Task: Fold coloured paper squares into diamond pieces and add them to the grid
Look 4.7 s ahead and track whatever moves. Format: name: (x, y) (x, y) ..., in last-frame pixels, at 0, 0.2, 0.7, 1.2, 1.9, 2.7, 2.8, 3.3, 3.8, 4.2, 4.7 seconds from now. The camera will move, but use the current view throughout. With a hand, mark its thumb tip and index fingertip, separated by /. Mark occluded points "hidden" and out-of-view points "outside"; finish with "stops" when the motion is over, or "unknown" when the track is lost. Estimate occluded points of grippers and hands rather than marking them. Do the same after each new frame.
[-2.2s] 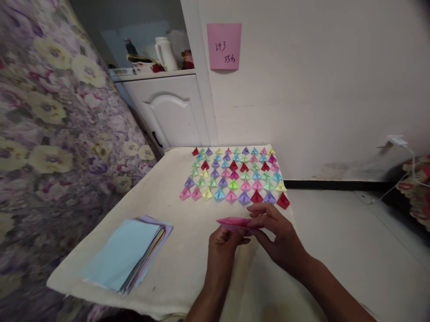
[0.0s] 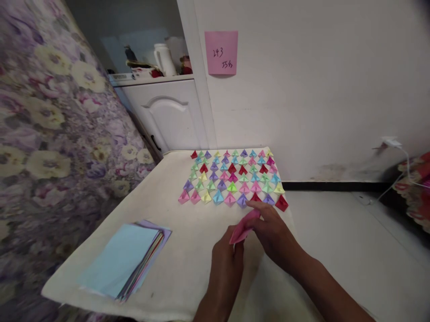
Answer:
pink origami paper: (243, 227) (243, 229) (241, 243) (237, 236) (238, 229) stops
left hand: (243, 235)/(249, 227) (250, 241)/(249, 236) (240, 242)/(240, 250) (230, 245)/(234, 239) (236, 232)/(234, 234) (238, 231)/(239, 227) (237, 231)/(238, 225) (238, 234)/(239, 229) (242, 234)/(242, 231) (243, 232)/(243, 227) (236, 234)/(240, 229)
right hand: (256, 224)/(246, 227) (253, 224)/(245, 228) (248, 237)/(242, 243) (257, 239)/(247, 247) (248, 233)/(248, 231) (244, 232)/(243, 211) (245, 232)/(243, 213) (251, 227)/(247, 217) (250, 228)/(249, 223) (250, 230)/(249, 230) (250, 232)/(240, 232)

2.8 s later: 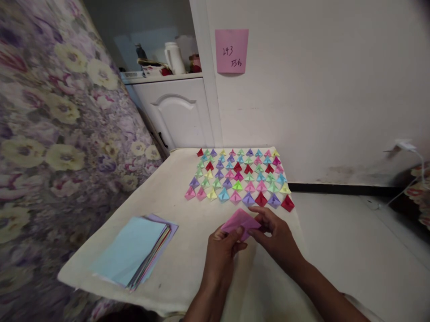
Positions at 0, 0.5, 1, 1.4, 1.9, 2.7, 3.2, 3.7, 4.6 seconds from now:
pink origami paper: (241, 224) (243, 222) (245, 223) (245, 226) (243, 225) (239, 222) (244, 225) (245, 225) (254, 235)
left hand: (244, 227)/(244, 222) (245, 231)/(246, 226) (249, 231)/(249, 228) (250, 229)/(250, 224) (243, 230)/(246, 226) (244, 229)/(240, 216) (246, 230)/(246, 223) (246, 229)/(249, 230) (255, 239)/(255, 234)
right hand: (251, 229)/(250, 210) (258, 225)/(255, 214) (258, 226)/(257, 220) (257, 227)/(256, 227) (257, 229)/(247, 229) (256, 233)/(247, 227) (249, 229)/(249, 214) (250, 229)/(249, 214) (255, 224)/(257, 232)

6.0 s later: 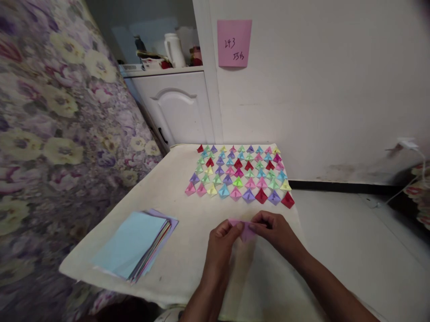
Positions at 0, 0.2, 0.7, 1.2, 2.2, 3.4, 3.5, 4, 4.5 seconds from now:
left hand: (242, 223)/(244, 230) (240, 222)/(243, 222) (240, 222)/(242, 222) (242, 222)/(242, 235) (251, 229)/(250, 232) (248, 229)/(247, 232) (247, 228)/(246, 231) (248, 231)/(252, 225) (243, 229)/(253, 219)
right hand: (250, 225)/(254, 230) (251, 225)/(255, 230) (252, 226)/(257, 231) (248, 227)/(254, 232) (253, 223)/(254, 220) (255, 228)/(251, 227) (257, 226)/(248, 228) (254, 233)/(241, 225) (253, 235)/(245, 237)

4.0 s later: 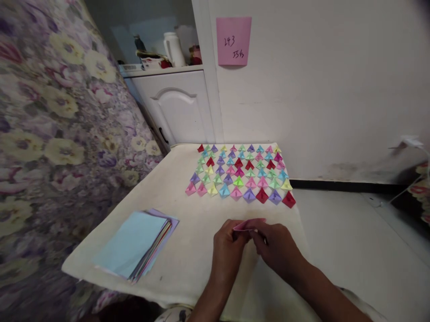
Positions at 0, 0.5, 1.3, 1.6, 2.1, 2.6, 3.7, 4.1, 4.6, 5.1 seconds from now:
left hand: (248, 231)/(252, 225) (243, 229)/(253, 219) (247, 235)/(253, 236) (246, 231)/(246, 237) (245, 225)/(245, 223) (239, 221)/(241, 229) (239, 220)/(241, 228) (241, 222)/(243, 230) (246, 226)/(248, 230) (251, 229)/(249, 240)
right hand: (254, 233)/(241, 225) (253, 235)/(246, 237) (253, 237)/(252, 247) (251, 233)/(254, 240) (249, 227)/(248, 215) (241, 237)/(244, 237) (242, 233)/(247, 241) (240, 236)/(244, 241) (252, 222)/(253, 221) (251, 226)/(252, 226)

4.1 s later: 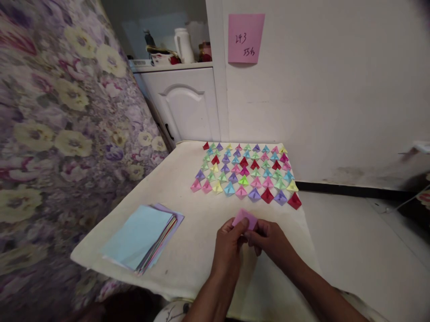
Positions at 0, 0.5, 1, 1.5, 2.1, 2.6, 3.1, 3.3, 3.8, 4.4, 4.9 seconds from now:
pink origami paper: (245, 220) (250, 226) (253, 229) (254, 229) (251, 226) (250, 227) (250, 227) (252, 227) (249, 223) (252, 223) (249, 221)
left hand: (248, 220)/(249, 228) (253, 224)/(254, 228) (258, 228)/(255, 239) (256, 228)/(254, 241) (253, 231)/(254, 237) (248, 228)/(251, 237) (242, 222)/(252, 236) (248, 223)/(253, 237) (247, 221)/(251, 236) (251, 223)/(253, 234) (251, 223)/(253, 227)
right hand: (246, 234)/(250, 239) (259, 220)/(260, 220) (257, 224)/(259, 224) (257, 223)/(259, 226) (255, 227)/(256, 230) (260, 231)/(250, 231) (262, 232)/(251, 234) (262, 233)/(249, 235) (259, 224)/(261, 222) (254, 225)/(257, 226) (254, 221)/(255, 226)

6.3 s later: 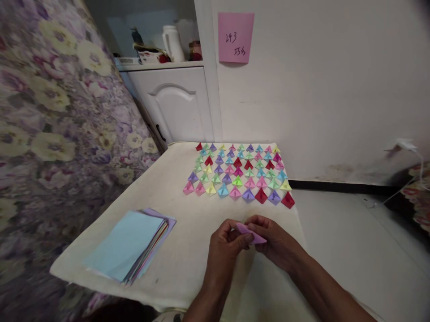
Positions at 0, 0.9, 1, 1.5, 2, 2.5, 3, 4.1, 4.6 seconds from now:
pink origami paper: (251, 233) (243, 229) stops
left hand: (253, 235)/(246, 232) (249, 232)/(243, 233) (249, 233)/(243, 234) (250, 232)/(247, 241) (251, 230)/(249, 235) (246, 228)/(246, 230) (246, 230)/(248, 232) (244, 229)/(248, 220) (244, 228)/(241, 219)
right hand: (249, 225)/(248, 227) (247, 228)/(248, 232) (246, 231)/(247, 231) (248, 228)/(250, 233) (249, 228)/(252, 233) (254, 226)/(253, 227) (252, 228)/(253, 231) (244, 230)/(241, 229) (244, 231)/(246, 237)

